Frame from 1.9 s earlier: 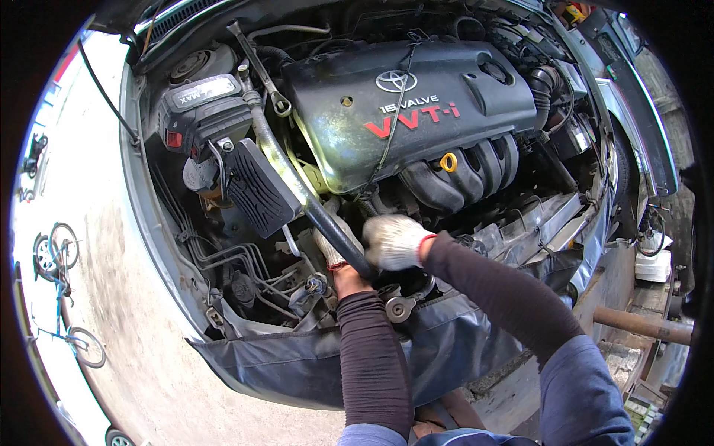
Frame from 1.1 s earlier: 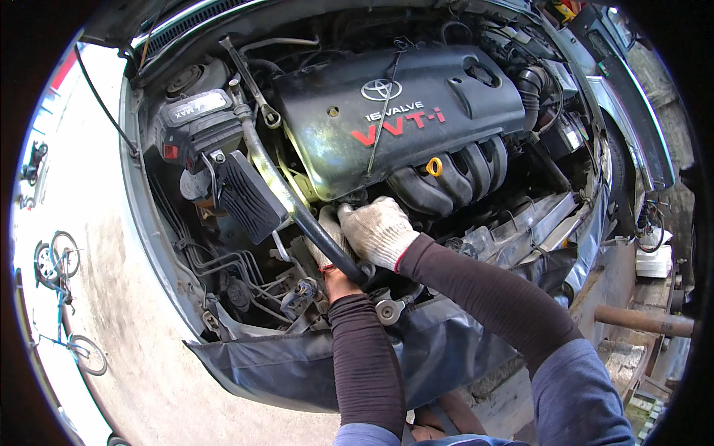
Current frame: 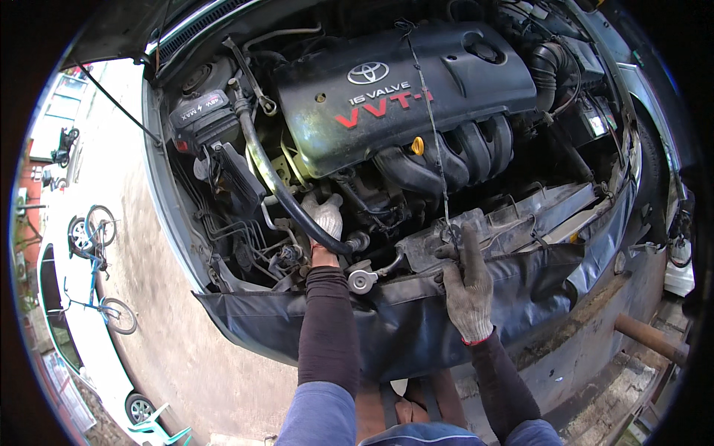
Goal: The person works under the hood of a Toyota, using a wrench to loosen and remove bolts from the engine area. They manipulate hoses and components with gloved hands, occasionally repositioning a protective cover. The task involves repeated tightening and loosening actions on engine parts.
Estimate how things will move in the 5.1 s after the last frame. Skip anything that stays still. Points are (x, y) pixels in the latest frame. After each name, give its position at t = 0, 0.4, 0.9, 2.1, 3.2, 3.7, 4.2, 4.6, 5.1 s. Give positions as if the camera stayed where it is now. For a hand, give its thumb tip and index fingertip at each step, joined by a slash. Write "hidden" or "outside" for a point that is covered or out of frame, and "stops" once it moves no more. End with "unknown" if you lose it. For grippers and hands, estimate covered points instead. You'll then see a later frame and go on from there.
long steel ring wrench: (249, 76) (249, 76) (249, 76) (249, 76) (289, 90) stops
thin dark wire: (431, 120) (423, 124) (424, 131) (446, 132) (409, 65) stops
left hand: (336, 196)/(327, 189) (335, 196)/(328, 187) (330, 215)/(324, 202) (349, 227)/(348, 224) (377, 233)/(373, 231) (378, 235)/(377, 236) (383, 240)/(385, 245) stops
right hand: (452, 266)/(464, 226) (440, 272)/(446, 240) (438, 271)/(444, 239) (494, 263)/(499, 233) (237, 43)/(257, 45) (238, 40)/(251, 43) (235, 21)/(252, 36) (240, 18)/(243, 31) (238, 26)/(250, 40)

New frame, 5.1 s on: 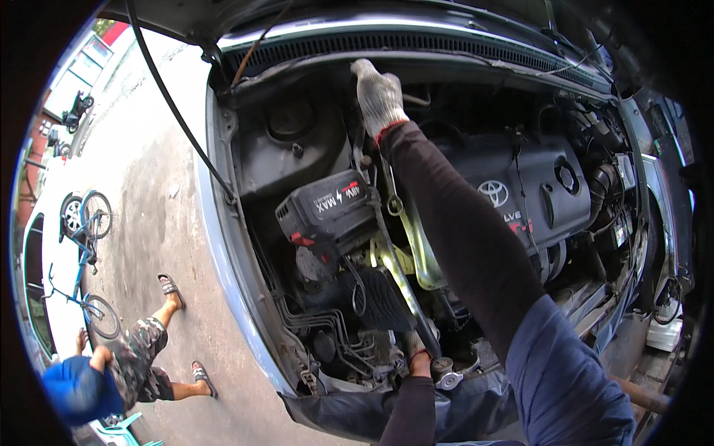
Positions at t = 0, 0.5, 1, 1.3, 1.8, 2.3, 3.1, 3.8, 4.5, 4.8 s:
long steel ring wrench: (385, 165) (385, 163) (363, 167) (394, 140) (392, 149) (391, 154) (392, 191) (393, 184) (403, 204) (403, 200)
left hand: (426, 319)/(429, 323) (425, 317)/(427, 319) (423, 315)/(425, 315) (423, 311)/(425, 311) (419, 303)/(420, 301) (416, 300)/(417, 295) (415, 305)/(415, 298) (410, 305)/(410, 302) (429, 300)/(423, 292) (436, 287)/(427, 278)
right hand: (356, 66)/(356, 87) (367, 68)/(362, 89) (323, 80)/(320, 91) (391, 58)/(374, 81) (375, 43)/(372, 71) (363, 55)/(361, 57) (353, 87)/(347, 79) (358, 67)/(355, 68) (404, 74)/(396, 103) (410, 76)/(408, 105)

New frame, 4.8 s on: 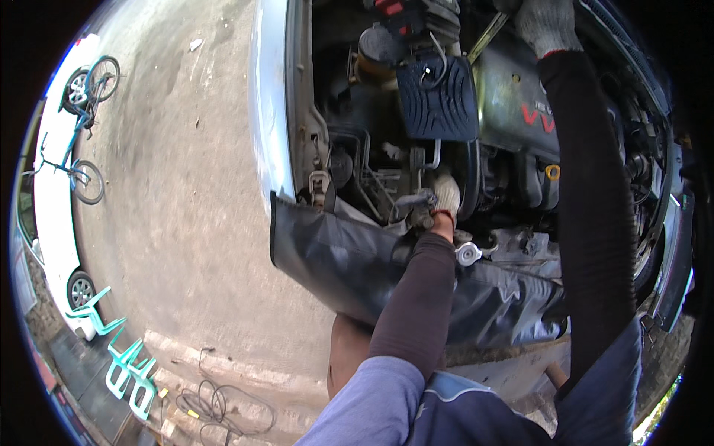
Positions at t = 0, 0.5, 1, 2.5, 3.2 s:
long steel ring wrench: (488, 33) (486, 38) (473, 34) (468, 41) (470, 41)
left hand: (450, 183)/(443, 171) (450, 179)/(444, 170) (427, 177)/(427, 173) (426, 168)/(430, 166) (424, 171)/(429, 170)

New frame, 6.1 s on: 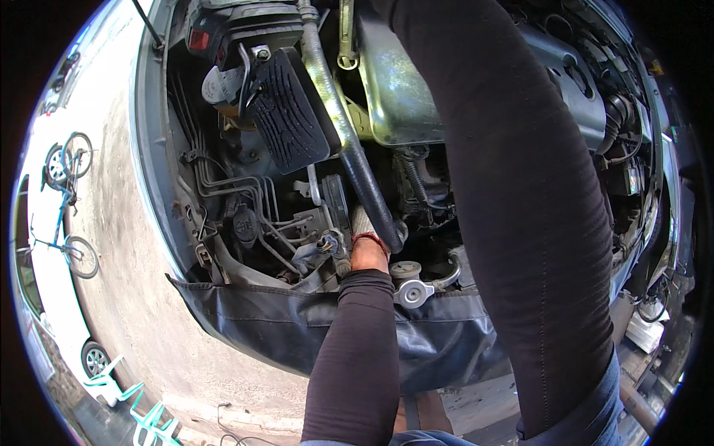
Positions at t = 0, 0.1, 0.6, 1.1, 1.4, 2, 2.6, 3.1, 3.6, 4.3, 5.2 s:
long steel ring wrench: (347, 28) (346, 27) (346, 22) (345, 23) outside outside outside (121, 159) (168, 247) (167, 227) hidden
steel ring wrench: hidden hidden hidden hidden hidden hidden hidden outside (336, 31) stops
left hand: (381, 206)/(382, 202) (378, 201)/(380, 197) (378, 193)/(376, 190) (367, 200)/(369, 196) (321, 296)/(315, 255) (205, 249)/(193, 223) (202, 258)/(192, 232) (214, 278)/(241, 258) (201, 281)/(233, 287) (201, 277)/(228, 276) (198, 266)/(215, 274)

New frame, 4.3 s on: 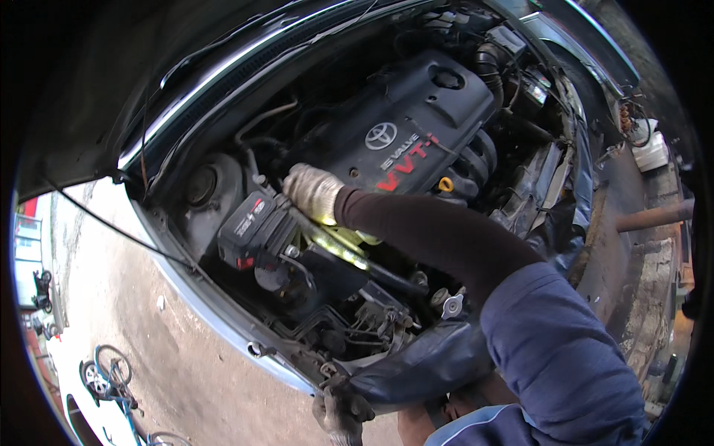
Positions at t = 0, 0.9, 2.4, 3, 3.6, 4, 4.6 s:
long steel ring wrench: (292, 371) hidden (555, 362) (528, 391) (539, 384) hidden hidden
steel ring wrench: (288, 192) (289, 190) (556, 370) (530, 394) (537, 393) hidden hidden
left hand: (326, 388)/(340, 377) (322, 381)/(334, 380) (540, 378)/(528, 378) (459, 387)/(456, 379) (506, 399)/(501, 389) (508, 376)/(504, 358) unknown
right hand: (291, 201)/(290, 202) (299, 212)/(295, 205) (529, 384)/(526, 377) (513, 395)/(512, 394) (511, 398)/(510, 396) (513, 394)/(513, 392) (521, 398)/(524, 390)

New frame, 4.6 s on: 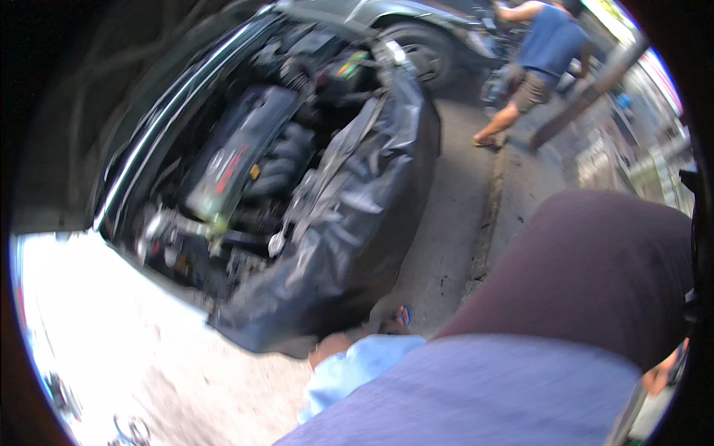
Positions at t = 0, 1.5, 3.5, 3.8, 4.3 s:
cordless work light with 48V battery: (184, 240) (167, 241) (189, 219) (251, 211) (288, 205)
left hand: (648, 315)/(657, 299) (195, 259)/(192, 228) (159, 225)/(158, 204) (219, 199)/(232, 199) (266, 209)/(269, 183)
right hand: (454, 331)/(458, 323) (447, 348)/(449, 347) (354, 284)/(370, 249) (288, 277)/(322, 213) (312, 271)/(348, 219)

